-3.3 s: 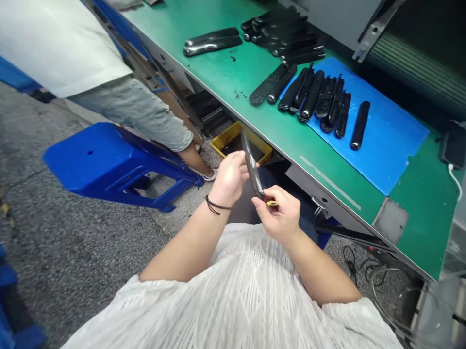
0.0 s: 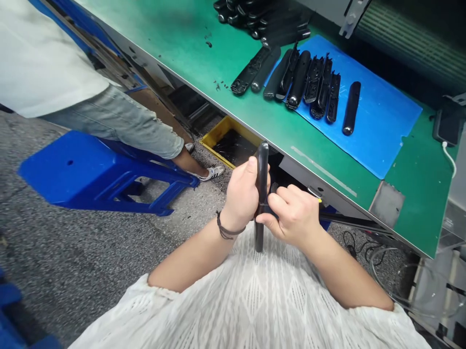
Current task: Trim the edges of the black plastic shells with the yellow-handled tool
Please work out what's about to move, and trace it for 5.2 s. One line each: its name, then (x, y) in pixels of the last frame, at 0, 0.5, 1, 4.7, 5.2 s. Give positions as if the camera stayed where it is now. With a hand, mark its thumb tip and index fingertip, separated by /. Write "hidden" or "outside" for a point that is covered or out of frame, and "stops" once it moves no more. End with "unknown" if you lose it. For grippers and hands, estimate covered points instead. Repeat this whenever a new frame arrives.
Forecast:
yellow-handled trimming knife: (318, 200) (305, 208) (300, 208) hidden outside
black plastic shell: (261, 197) (247, 179) (240, 174) (265, 71) (265, 71)
left hand: (253, 150)/(262, 180) (231, 128)/(247, 160) (215, 136)/(229, 150) unknown
right hand: (254, 218)/(274, 211) (238, 246)/(265, 226) (243, 225)/(265, 230) unknown

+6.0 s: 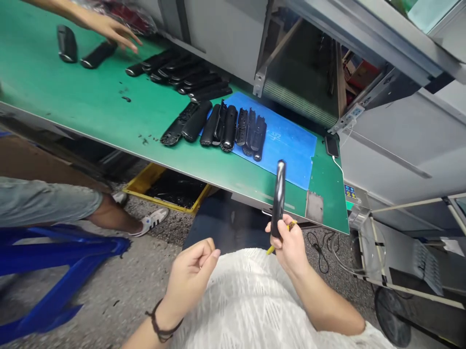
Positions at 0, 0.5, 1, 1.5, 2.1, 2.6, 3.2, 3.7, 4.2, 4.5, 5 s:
yellow-handled trimming knife: (284, 234) (292, 240) (281, 245) (274, 246) (268, 236) (243, 272) (232, 283) (276, 201) (196, 192) (208, 221) (223, 209)
black plastic shell: (278, 200) (281, 212) (269, 214) (241, 232) (217, 229) (204, 227) (189, 241) (144, 259) (155, 261) (186, 258) (212, 253)
left hand: (215, 247)/(199, 269) (243, 243)/(228, 254) (243, 237)/(244, 236) (228, 238)/(244, 227) (212, 214)/(232, 212) (193, 210)/(213, 206) (181, 227)/(201, 223) (136, 247)/(144, 246) (145, 245)/(161, 245) (180, 242)/(196, 245) (207, 239)/(220, 245)
right hand: (279, 217)/(278, 222) (286, 227)/(286, 232) (271, 242)/(270, 242) (255, 248)/(259, 250) (249, 234)/(247, 231) (223, 275)/(230, 267) (206, 294)/(220, 293) (264, 197)/(266, 187) (191, 207)/(188, 192) (209, 222)/(213, 216) (210, 233)/(236, 208)

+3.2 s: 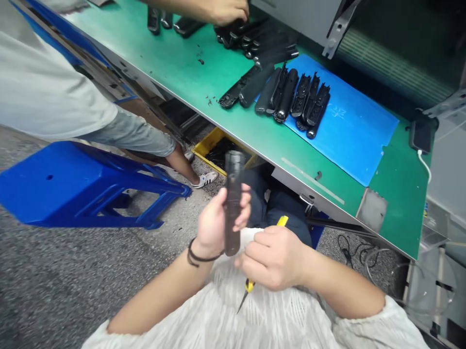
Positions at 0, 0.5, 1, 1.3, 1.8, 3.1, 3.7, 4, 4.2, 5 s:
yellow-handled trimming knife: (264, 258) (324, 191) (246, 158) (252, 189) (269, 181) (302, 209) (285, 210) (260, 202) (241, 196) (245, 193)
black plastic shell: (233, 203) (198, 206) (205, 210) (228, 217) (251, 222) (249, 200) (220, 189) (199, 186) (195, 186) (211, 216)
left hand: (229, 187)/(246, 189) (194, 193)/(199, 195) (200, 193)/(211, 198) (226, 201)/(238, 209) (249, 207)/(258, 216) (247, 181)/(254, 196) (204, 168)/(219, 178) (184, 172)/(196, 179) (181, 174)/(193, 181) (199, 199)/(211, 211)
right hand: (240, 257)/(251, 262) (311, 183)/(316, 172) (240, 171)/(239, 156) (253, 190)/(257, 186) (254, 201)/(282, 185) (241, 241)/(267, 225) (227, 237)/(249, 230) (247, 204)/(228, 196) (232, 212)/(229, 186) (247, 197)/(235, 188)

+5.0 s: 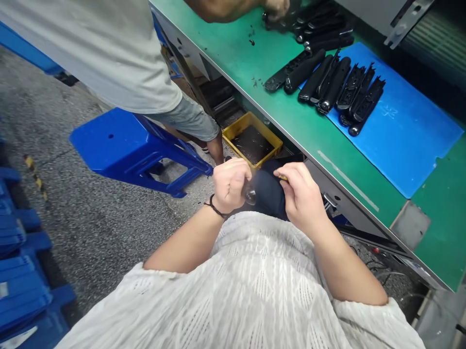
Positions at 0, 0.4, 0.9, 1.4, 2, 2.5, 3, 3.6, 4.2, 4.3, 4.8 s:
yellow-handled trimming knife: (282, 177) (265, 198) (330, 192) (312, 177) (354, 181) (347, 185) (333, 196) (320, 202) (306, 201) (307, 197) (264, 193)
black plastic shell: (249, 192) (258, 201) (264, 198) (268, 198) (272, 204) (273, 203) (274, 195) (266, 184) (239, 165) stops
left hand: (244, 173)/(247, 189) (258, 177)/(255, 194) (259, 173)/(260, 197) (272, 178)/(272, 197) (276, 182)/(275, 206) (278, 171)/(274, 199) (276, 154)/(278, 185) (265, 139)/(266, 174) (219, 130)/(232, 151) (211, 132)/(225, 149) (213, 135)/(228, 149)
right hand: (284, 182)/(273, 171) (251, 224)/(270, 204) (251, 216)/(278, 205) (305, 179)/(295, 174) (276, 190)/(297, 186) (273, 193)/(296, 191) (268, 203)/(286, 197) (257, 218)/(276, 209) (249, 207)/(269, 215) (256, 197)/(269, 210) (251, 192)/(254, 191)

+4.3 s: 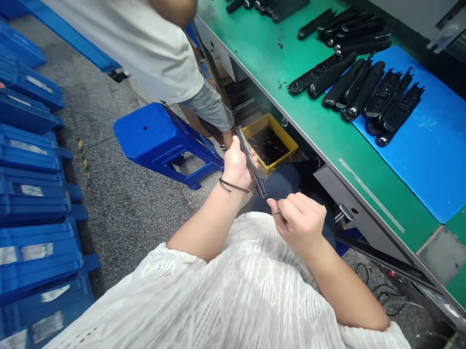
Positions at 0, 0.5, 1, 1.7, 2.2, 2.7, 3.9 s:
yellow-handled trimming knife: (323, 207) (278, 197) (302, 201) (346, 209) (319, 196) (373, 192) (323, 191)
black plastic shell: (251, 162) (254, 165) (272, 194) (280, 194) (281, 204) (296, 196) (306, 193)
left hand: (232, 132)/(244, 149) (234, 134)/(246, 149) (270, 168)/(262, 187) (282, 169)/(270, 192) (296, 188)/(284, 207) (304, 202)/(281, 208) (308, 193)/(287, 210)
right hand: (270, 200)/(281, 214) (265, 195)/(268, 193) (297, 202)/(289, 200) (272, 208)/(296, 212) (307, 191)/(316, 201) (299, 206)/(316, 201) (315, 199)/(320, 190)

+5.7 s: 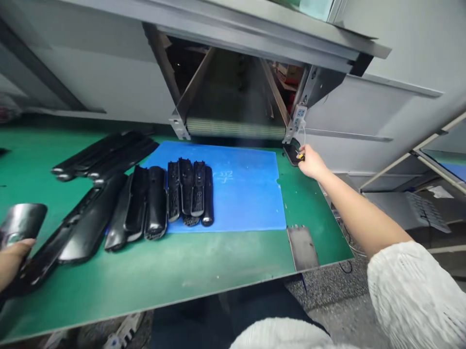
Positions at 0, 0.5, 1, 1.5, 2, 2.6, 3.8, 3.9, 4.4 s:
yellow-handled trimming knife: (300, 155) (282, 129) (275, 125) (240, 283) outside outside outside outside outside
right hand: (297, 164)/(295, 151) (277, 128)/(276, 122) (274, 127)/(274, 124) (204, 324)/(209, 301) unknown

